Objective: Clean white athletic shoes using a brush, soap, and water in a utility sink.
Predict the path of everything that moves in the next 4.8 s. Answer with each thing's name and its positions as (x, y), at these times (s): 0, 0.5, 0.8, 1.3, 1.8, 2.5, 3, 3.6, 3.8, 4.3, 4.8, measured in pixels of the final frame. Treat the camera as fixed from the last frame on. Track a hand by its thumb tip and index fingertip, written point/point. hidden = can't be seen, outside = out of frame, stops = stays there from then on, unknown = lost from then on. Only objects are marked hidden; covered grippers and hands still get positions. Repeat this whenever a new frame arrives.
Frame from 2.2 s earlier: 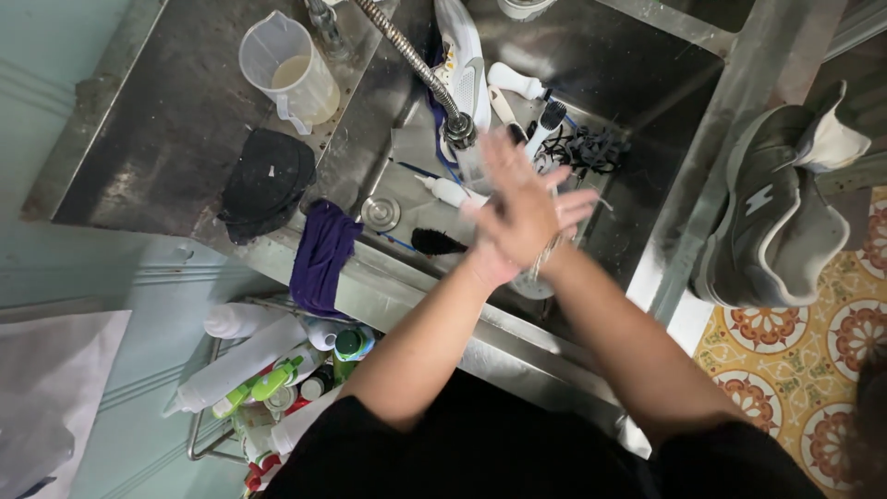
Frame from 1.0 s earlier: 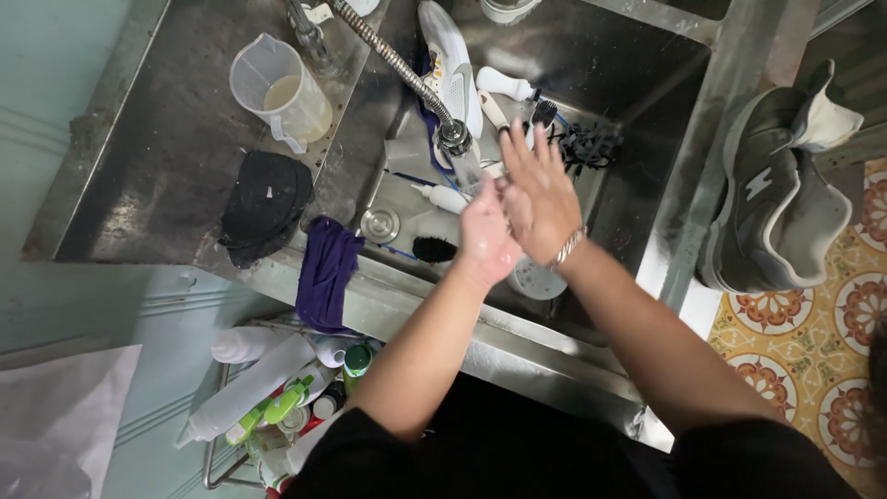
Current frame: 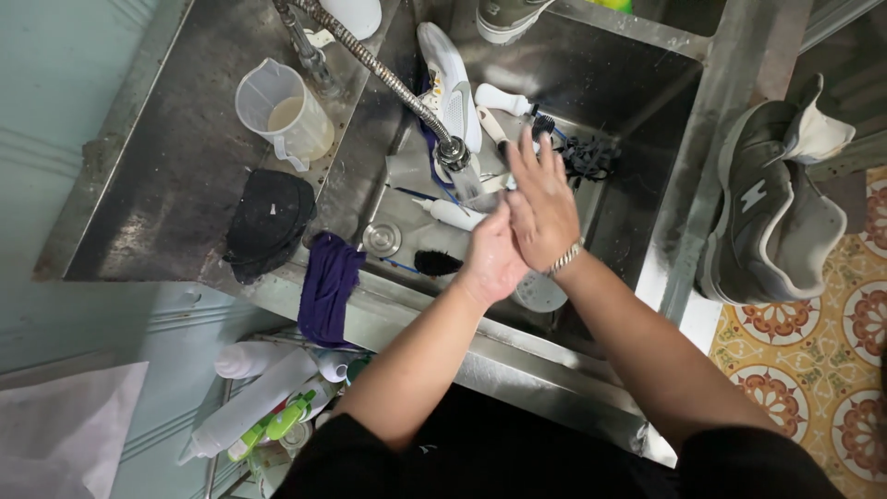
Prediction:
white shoelace bundle: hidden hidden hidden hidden (516, 227) (509, 218) (505, 212) (488, 197) (482, 192) (508, 169) (508, 185)
white scrub brush with blue bristles: hidden hidden hidden hidden hidden hidden hidden (555, 198) (550, 210) (558, 258) (557, 233)
left hand: (502, 193)/(541, 180) (469, 177)/(529, 159) (479, 173)/(531, 159) (499, 191)/(552, 176) (510, 189)/(543, 178) (498, 190)/(538, 178) (491, 170)/(504, 169) (446, 164)/(468, 207) (425, 161)/(478, 169) (468, 159)/(500, 125) (503, 167)/(515, 151)
right hand: (503, 203)/(512, 149) (476, 237)/(478, 180) (489, 227)/(487, 177) (527, 176)/(549, 128) (511, 212)/(515, 160) (494, 220)/(496, 165) (550, 175)/(563, 175) (563, 213)/(574, 209) (557, 227)/(567, 224) (568, 273)/(577, 235) (543, 295)/(543, 292)

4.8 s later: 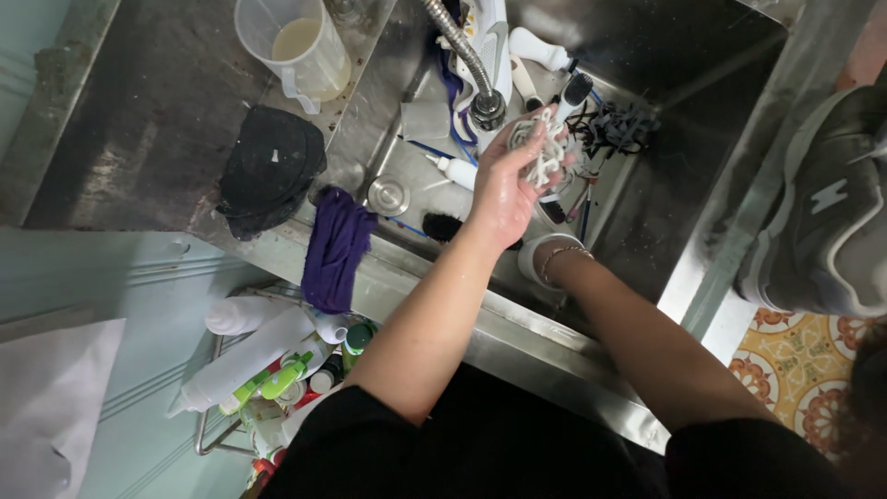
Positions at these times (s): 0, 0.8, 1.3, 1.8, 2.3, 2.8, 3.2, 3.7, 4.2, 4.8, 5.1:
white shoelace bundle: (538, 150) (567, 172) (542, 146) (569, 158) (557, 147) (544, 136) (554, 156) (548, 156) hidden hidden hidden
white scrub brush with blue bristles: (581, 208) (596, 145) (556, 188) (594, 149) (579, 169) (556, 182) (571, 179) (567, 180) (601, 138) (592, 144) (592, 146)
left hand: (536, 128)/(550, 110) (549, 137)/(573, 144) (527, 129)/(550, 139) (554, 145)/(577, 140) (539, 136)/(556, 144) (529, 125)/(547, 125) (538, 130)/(551, 138) (538, 129)/(556, 134) (554, 142)/(595, 145) (537, 137)/(583, 135) (538, 138)/(578, 135)
right hand: (546, 267)/(546, 263) (583, 195)/(600, 145) (560, 223)/(577, 175) (580, 200)/(599, 155) (573, 202)/(596, 154) (557, 224)/(580, 173) (570, 212)/(592, 160) (563, 222)/(587, 174) (584, 187)/(606, 139) (580, 191)/(601, 139) (578, 190)/(598, 145)

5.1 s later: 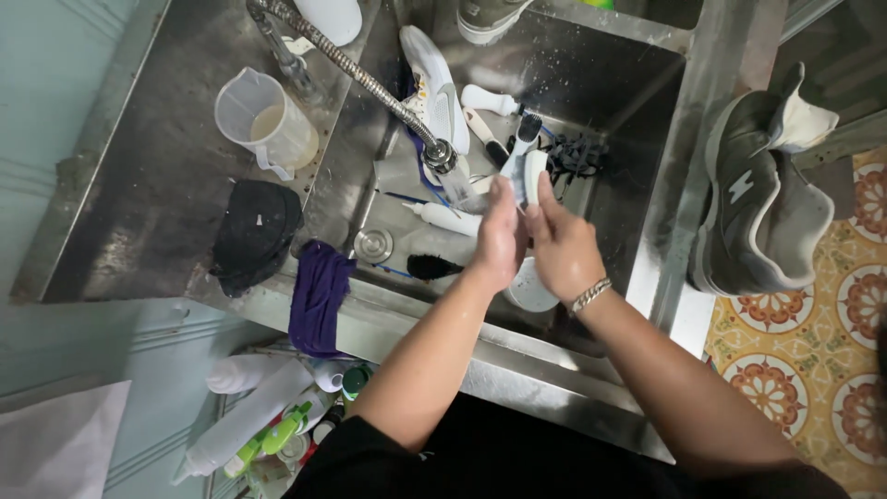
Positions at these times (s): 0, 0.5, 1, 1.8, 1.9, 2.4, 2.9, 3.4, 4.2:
white shoelace bundle: hidden (520, 177) (511, 192) (507, 198) (510, 199) (498, 204) (516, 179) (500, 196) (508, 208)
white scrub brush with blue bristles: (532, 179) (517, 215) (533, 184) (530, 199) (535, 191) (525, 192) (500, 213) (509, 186) (538, 171)
left hand: (489, 179)/(524, 171) (485, 161)/(500, 161) (496, 173)/(513, 165) (480, 172)/(506, 167) (490, 173)/(507, 170) (470, 170)/(506, 163) (463, 166)/(500, 168) (477, 173)/(522, 170) (482, 177)/(526, 175)
right hand: (527, 217)/(538, 177) (523, 242)/(535, 200) (531, 225)/(542, 188) (529, 225)/(542, 187) (531, 225)/(543, 192) (524, 227)/(535, 186) (509, 243)/(520, 199) (515, 235)/(523, 191) (533, 209)/(543, 176)

